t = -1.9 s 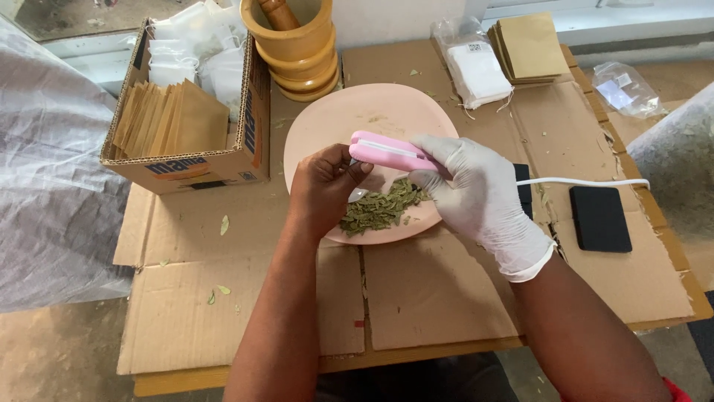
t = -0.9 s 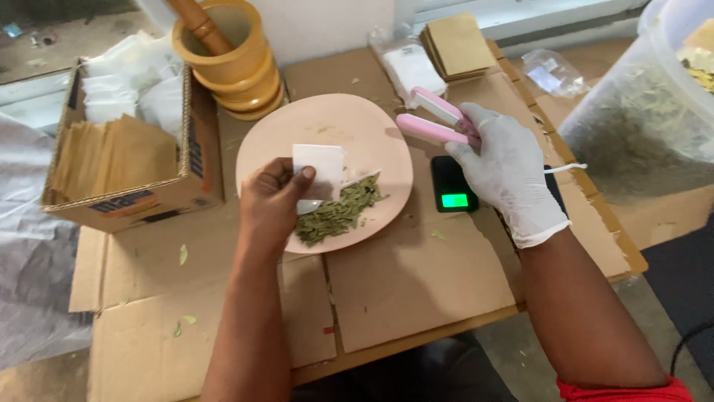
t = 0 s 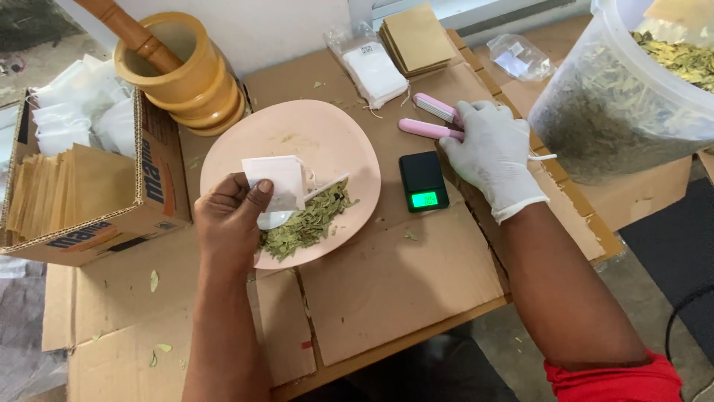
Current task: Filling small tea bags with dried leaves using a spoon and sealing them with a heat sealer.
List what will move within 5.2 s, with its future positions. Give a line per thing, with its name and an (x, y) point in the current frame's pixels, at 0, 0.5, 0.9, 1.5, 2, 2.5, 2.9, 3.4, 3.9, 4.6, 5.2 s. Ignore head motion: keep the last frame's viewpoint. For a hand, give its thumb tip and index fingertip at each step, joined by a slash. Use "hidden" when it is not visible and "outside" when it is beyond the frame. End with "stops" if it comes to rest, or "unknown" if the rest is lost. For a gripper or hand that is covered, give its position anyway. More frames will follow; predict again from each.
white filled tea bag: (276, 183) (281, 185) (252, 232) (261, 262) (269, 265) (276, 264) stops
brown paper envelope: (418, 38) (418, 38) (418, 38) (418, 38) (418, 38) (418, 38) (418, 38) (415, 35) (412, 29) (366, 21) (248, 188)
left hand: (272, 179)/(271, 183) (276, 181)/(277, 179) (249, 225)/(252, 231) (241, 262)/(243, 258) (240, 260)/(239, 255) (229, 234)/(227, 226) (250, 176)/(248, 173) (246, 185)/(244, 180) (245, 185)/(244, 184) (234, 183)/(225, 165) (248, 184)/(234, 171)
right hand: (449, 138)/(459, 127) (362, 171)/(353, 131) (274, 217)/(262, 189) (271, 246)/(247, 221) (289, 239)/(269, 215) (342, 141)/(334, 128) (426, 78)/(422, 66) (422, 76)/(420, 74) (428, 50)/(429, 57) (393, 32)/(390, 27) (277, 191)/(269, 178)

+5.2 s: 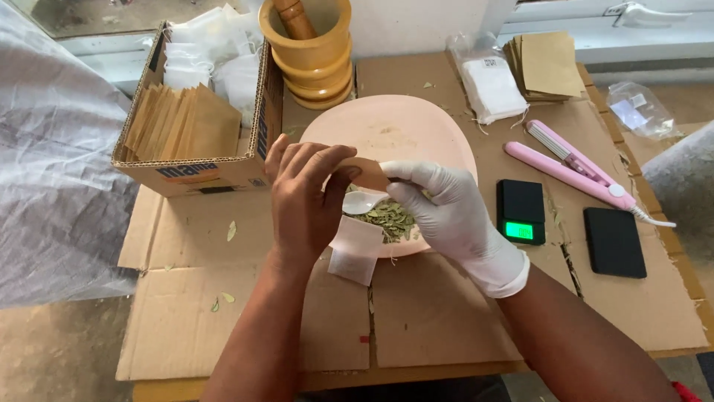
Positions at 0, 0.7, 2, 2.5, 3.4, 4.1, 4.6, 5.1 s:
brown paper envelope: (364, 173) (372, 188) (390, 175) (384, 149) (378, 139) (378, 172) (373, 164) (365, 160)
left hand: (362, 169)/(354, 152) (366, 175)/(368, 155) (400, 187)/(384, 151) (390, 180)/(376, 153) (363, 192)/(380, 163) (370, 186)/(369, 158) (358, 171)/(361, 157) (376, 173)/(374, 166)
right hand: (388, 183)/(384, 168) (397, 200)/(390, 181) (398, 178)/(404, 147) (398, 176)/(398, 147) (388, 188)/(386, 159) (391, 172)/(385, 176) (388, 183)/(375, 161) (381, 186)/(378, 158)

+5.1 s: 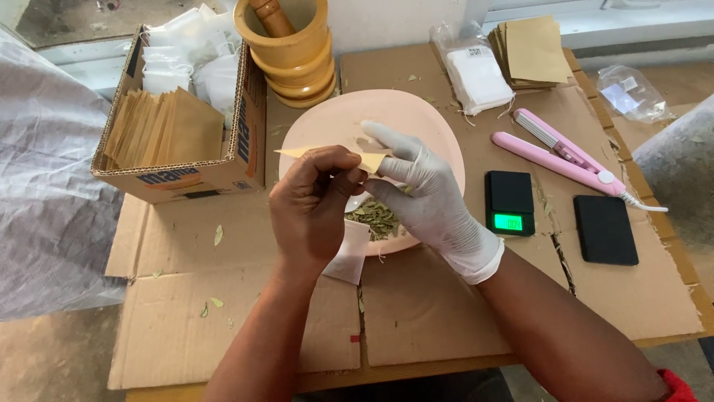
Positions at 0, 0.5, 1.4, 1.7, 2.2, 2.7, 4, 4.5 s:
brown paper envelope: (340, 156) (357, 151) (358, 159) (361, 162) (365, 153) (361, 163) (305, 156) (308, 157)
left hand: (355, 168)/(353, 162) (329, 159)/(306, 126) (333, 159)/(322, 145) (318, 158)/(328, 153) (308, 155)/(302, 118) (337, 147)/(355, 123) (333, 159)/(281, 116) (321, 172)/(287, 117)
right hand: (363, 181)/(357, 153) (381, 154)/(378, 142) (363, 199)/(361, 159) (367, 183)/(363, 160) (375, 168)/(364, 154) (375, 181)/(367, 135) (355, 212)/(346, 182) (345, 235)/(337, 212)

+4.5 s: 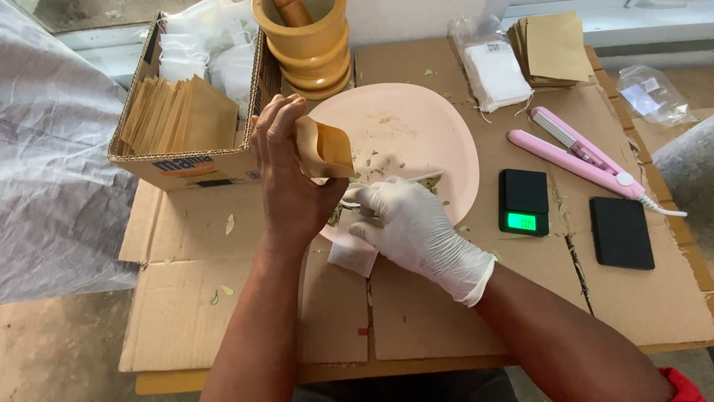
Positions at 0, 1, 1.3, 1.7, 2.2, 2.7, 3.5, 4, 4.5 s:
white filled tea bag: (354, 246) (423, 139) (421, 141) (413, 148) (408, 152) (407, 156) (406, 162) (400, 168) (422, 201)
brown paper envelope: (324, 148) (353, 160) (358, 161) (353, 158) (355, 160) (363, 166) (372, 171) (367, 172) (385, 196)
left hand: (336, 164)/(304, 108) (355, 192)/(343, 122) (357, 196)/(349, 124) (352, 194)/(341, 121) (354, 197)/(345, 118) (360, 202)/(357, 124) (363, 209)/(367, 126) (362, 207)/(365, 130) (378, 240)/(398, 155)
right hand: (357, 229)/(349, 205) (450, 127)/(448, 122) (446, 129)/(444, 125) (435, 138)/(435, 131) (426, 136)/(429, 140) (414, 152)/(422, 151) (399, 164)/(413, 162) (441, 168)/(409, 132) (416, 170)/(403, 194)

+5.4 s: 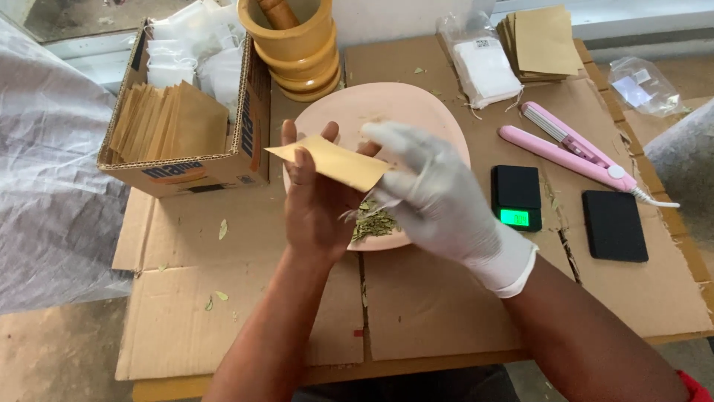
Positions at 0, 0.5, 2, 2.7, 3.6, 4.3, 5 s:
brown paper envelope: (332, 163) (333, 174) (334, 179) (318, 171) (335, 175) stops
left hand: (299, 154)/(291, 125) (314, 160)/(307, 128) (301, 154)/(316, 133) (270, 147)/(294, 131) (273, 150)/(313, 142) stops
right hand: (373, 184)/(361, 171) (361, 197)/(345, 169) (365, 206)/(355, 175) (359, 205)/(353, 189) (362, 195)/(359, 188) (381, 201)/(356, 202) (363, 212)/(351, 186)

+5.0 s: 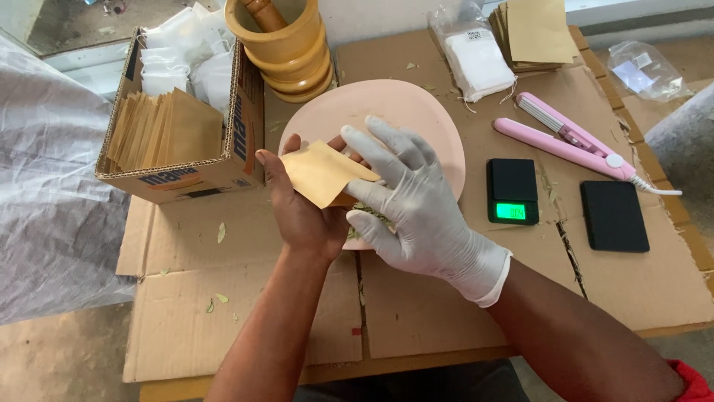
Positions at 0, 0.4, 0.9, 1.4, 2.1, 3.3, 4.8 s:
brown paper envelope: (326, 174) (323, 174) (319, 172) (356, 136) (365, 165) (376, 181) (379, 196)
left hand: (260, 154)/(300, 141) (254, 155)/(296, 140) (260, 155)/(289, 140) (332, 157)/(313, 139) (337, 163)/(313, 126) (360, 160)/(363, 167) (358, 168)/(330, 203)
right hand: (351, 211)/(340, 185) (363, 217)/(349, 183) (346, 204)/(343, 194) (406, 142)/(400, 137) (395, 153)/(388, 120) (379, 152)/(383, 143) (546, 138)/(584, 146)

